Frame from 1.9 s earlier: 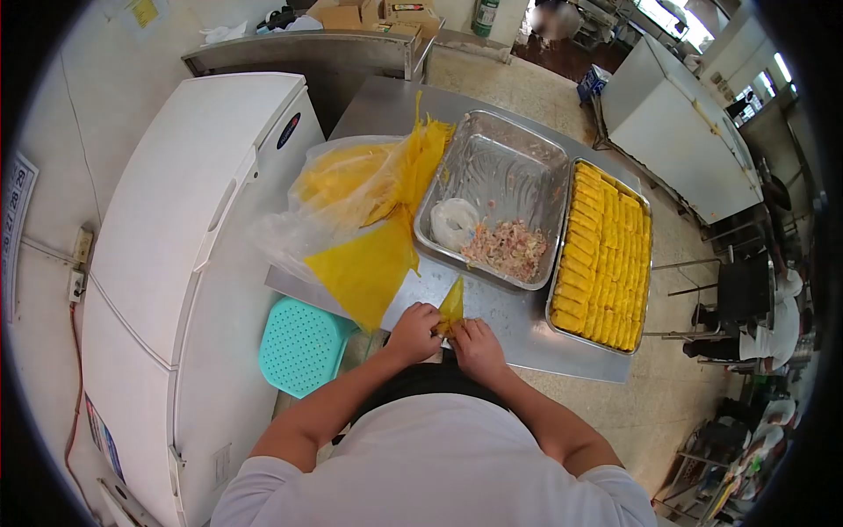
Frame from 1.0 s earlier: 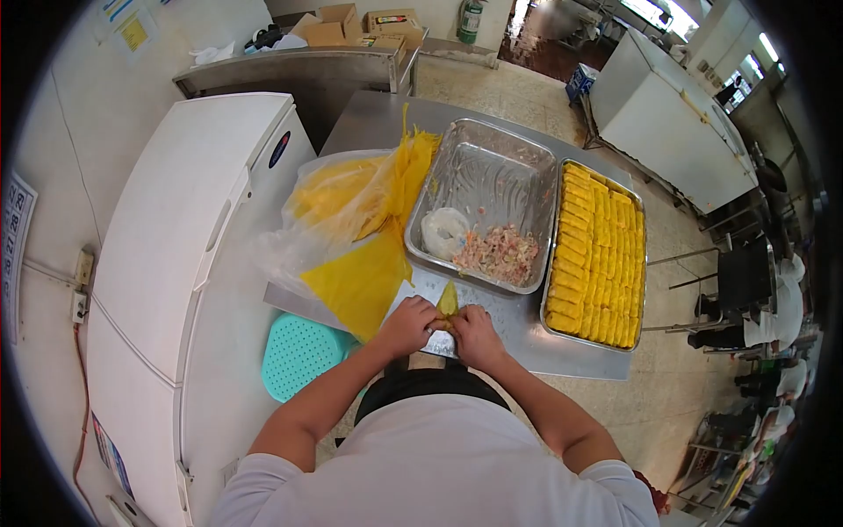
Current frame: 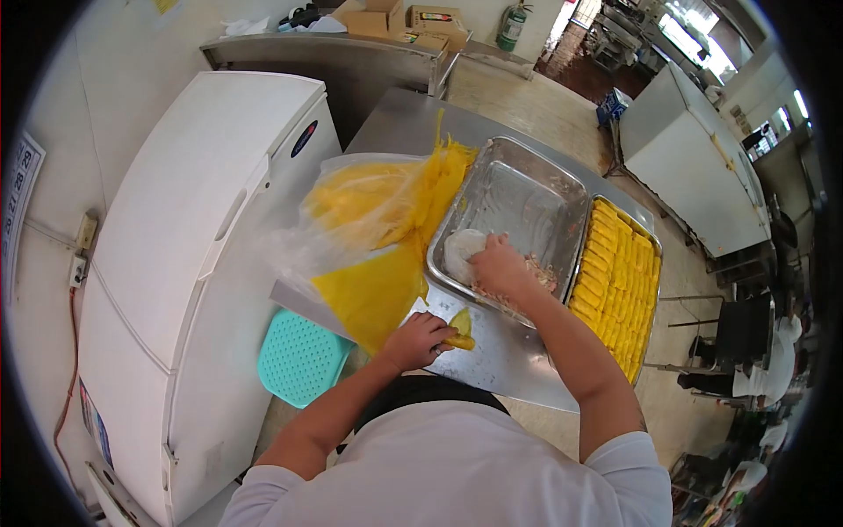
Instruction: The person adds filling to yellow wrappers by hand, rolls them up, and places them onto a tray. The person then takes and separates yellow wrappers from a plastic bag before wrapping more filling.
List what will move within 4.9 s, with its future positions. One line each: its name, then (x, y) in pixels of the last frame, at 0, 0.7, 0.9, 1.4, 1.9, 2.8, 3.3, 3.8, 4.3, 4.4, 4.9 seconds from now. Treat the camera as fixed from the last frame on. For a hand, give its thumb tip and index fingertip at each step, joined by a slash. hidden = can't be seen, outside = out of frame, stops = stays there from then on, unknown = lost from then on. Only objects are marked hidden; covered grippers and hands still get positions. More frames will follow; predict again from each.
yellow wrapper roll: (460, 336) (462, 336) (463, 338) (460, 339) (458, 335) (458, 325) (453, 312) (557, 328) (596, 365) (599, 368) (592, 374)
left hand: (449, 348)/(454, 333) (448, 350)/(455, 337) (448, 351)/(456, 337) (448, 349)/(458, 334) (449, 349)/(455, 334) (451, 333)/(454, 321) (427, 310)/(421, 293) (427, 320)/(423, 301) (428, 319)/(424, 302) (428, 320)/(423, 302) (423, 318)/(417, 301)
right hand: (483, 278)/(473, 258) (490, 347)/(478, 336) (481, 338)/(466, 321) (480, 337)/(464, 313) (468, 351)/(466, 334) (463, 335)/(468, 317) (453, 326)/(458, 300) (550, 340)/(548, 323) (597, 373)/(593, 359) (596, 376)/(593, 363) (600, 384)/(600, 370)

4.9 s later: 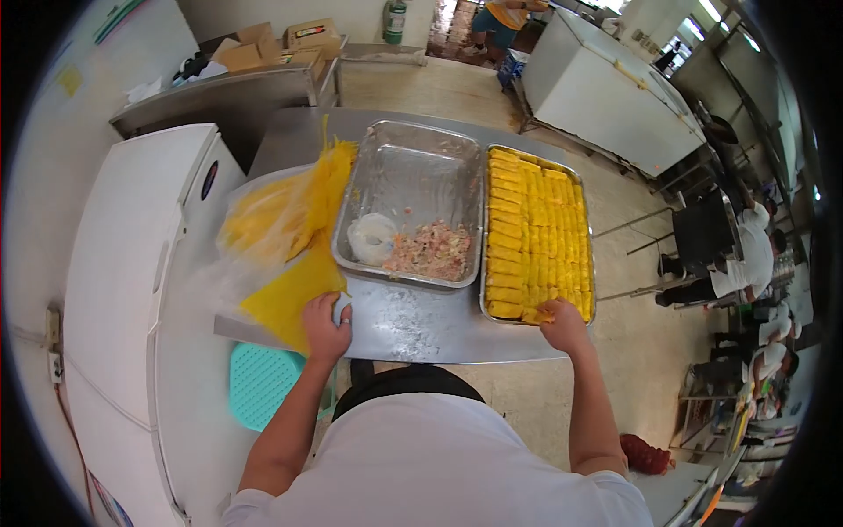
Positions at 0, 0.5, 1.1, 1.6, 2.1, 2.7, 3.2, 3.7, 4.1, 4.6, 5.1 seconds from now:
yellow wrapper: (292, 298) (291, 297) (374, 334) (384, 323) (370, 333) stops
portion of minced filling: hidden hidden hidden hidden hidden (432, 267) (376, 329) (374, 331) (384, 331) stops
left hand: (347, 310)/(335, 295) (315, 311)/(310, 306) (379, 350)/(376, 333) (382, 331)/(379, 304) (379, 340)/(373, 316) (379, 341)/(373, 317) (363, 343)/(357, 323) stops
right hand: (549, 323)/(545, 309) (496, 314)/(492, 301) (440, 324)/(434, 314) (426, 337)/(422, 329) (425, 291)/(432, 264) (433, 285)/(444, 274) (384, 332)/(378, 322) (376, 337)/(380, 330) (396, 330)/(393, 324) (406, 329)/(403, 321) (431, 289)/(429, 281)

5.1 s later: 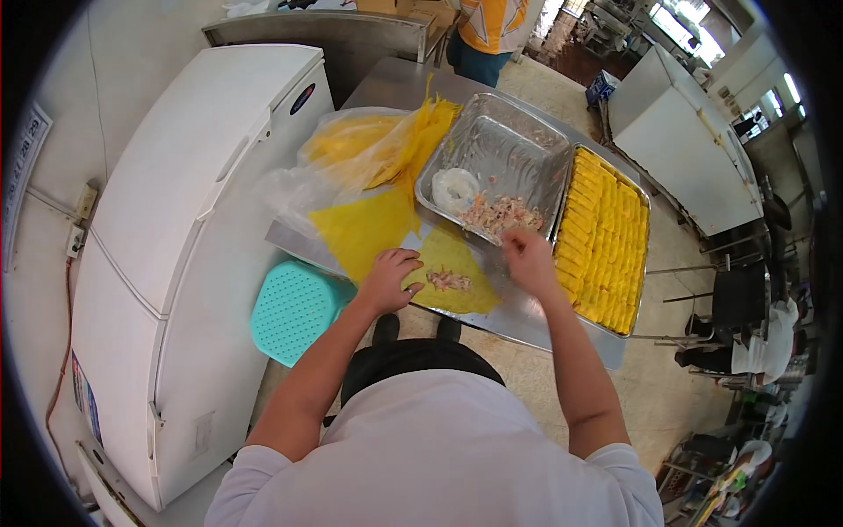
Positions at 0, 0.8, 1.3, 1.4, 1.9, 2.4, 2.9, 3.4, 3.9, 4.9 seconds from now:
left hand: (420, 288)/(420, 266) (419, 288)/(419, 265) (419, 286)/(419, 265) (419, 287)/(419, 266) (420, 287)/(420, 266) (417, 280)/(413, 263) (410, 283)/(398, 282) (420, 295)/(413, 285) (446, 317)/(449, 289) (424, 311)/(447, 283)
right hand: (504, 248)/(503, 241) (516, 243)/(506, 239) (436, 277)/(441, 275) (444, 275)/(448, 273) (471, 275)/(465, 272) (481, 274)/(482, 273) (480, 295)/(487, 296) (480, 297)/(483, 302) (466, 294)/(468, 289) (465, 310)/(458, 290)

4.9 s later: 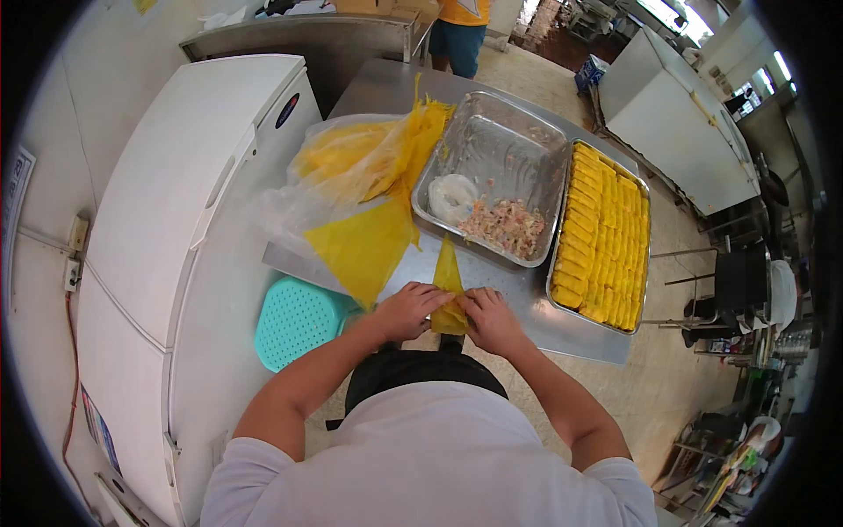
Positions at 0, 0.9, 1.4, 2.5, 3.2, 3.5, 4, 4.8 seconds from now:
yellow wrapper: (448, 295) (453, 280) (451, 278) (451, 277) (454, 288) stops
left hand: (429, 324)/(452, 296) (441, 307)/(445, 293) (442, 298)/(444, 285) (444, 291)/(447, 274) (446, 305)/(453, 290) stops
right hand: (471, 322)/(463, 302) (455, 310)/(457, 299) (454, 302)/(456, 291) (459, 293)/(463, 275) (468, 223)/(462, 205) (481, 208)/(465, 202) (477, 294)/(459, 273) (484, 291)/(459, 274)

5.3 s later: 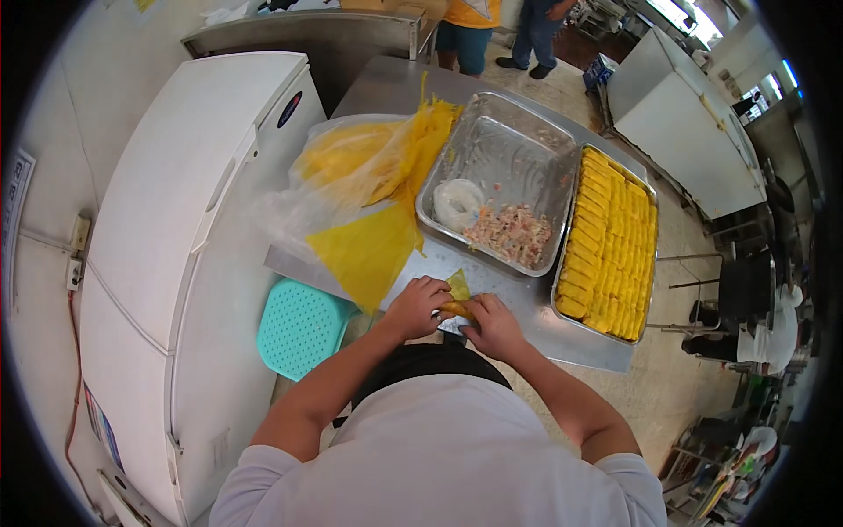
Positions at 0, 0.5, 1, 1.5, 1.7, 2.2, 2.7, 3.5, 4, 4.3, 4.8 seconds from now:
yellow wrapper: (456, 302) (453, 295) (455, 280) (466, 271) (463, 270) (494, 290) (600, 304) hidden hidden hidden hidden
yellow wrapper: (365, 254) (365, 254) (365, 254) (365, 254) (365, 254) (365, 254) (365, 254) (365, 254) (362, 247) (369, 248) (453, 297)
left hand: (448, 316)/(451, 300) (450, 304)/(449, 293) (452, 288)/(455, 275) (455, 275)/(459, 258) (444, 266)/(441, 248) (437, 273)/(430, 256) (440, 275)/(434, 256) (434, 279)/(429, 261) (384, 255)/(378, 251) (325, 231)/(329, 227) (449, 317)/(452, 300)
right hand: (467, 326)/(464, 305) (465, 308)/(467, 295) (465, 294)/(468, 274) (470, 290)/(484, 263) (475, 297)/(483, 268) (494, 294)/(491, 279) (601, 307)/(598, 296) (614, 299)/(617, 298) (552, 284)/(554, 277) (501, 296)/(502, 286) (541, 280)/(541, 273)

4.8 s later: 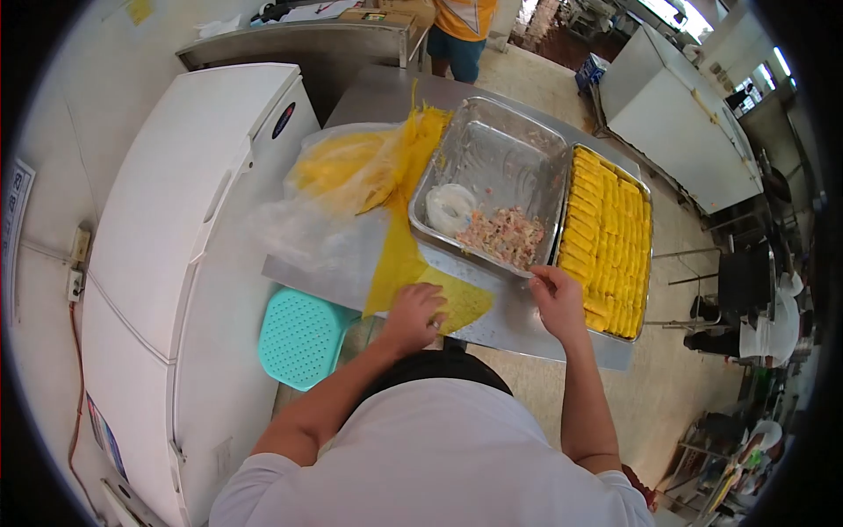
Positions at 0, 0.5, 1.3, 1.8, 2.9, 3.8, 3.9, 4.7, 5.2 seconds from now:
yellow wrapper: (448, 300) (430, 298) (455, 287) (455, 287) (455, 287) (440, 284) (443, 283) (440, 300) (445, 294)
yellow wrapper: (394, 265) (403, 252) (374, 251) stops
portion of minced filling: hidden hidden hidden (494, 240) (431, 296) (447, 293) (447, 292) (444, 312) (444, 304)
left hand: (444, 320)/(446, 304) (391, 272)/(396, 247) (436, 304)/(442, 280) (434, 304)/(437, 281) (414, 307)/(412, 285) (406, 305)/(395, 286) (408, 303)/(397, 288) (409, 314)/(400, 315) (423, 307)/(415, 301)
right hand: (533, 281)/(533, 274) (465, 315)/(459, 301) (508, 219)/(505, 203) (497, 246)/(496, 248) (433, 297)/(433, 296) (485, 283)/(482, 280) (485, 291)/(487, 290) (480, 311)/(482, 314) (479, 309)/(479, 312)

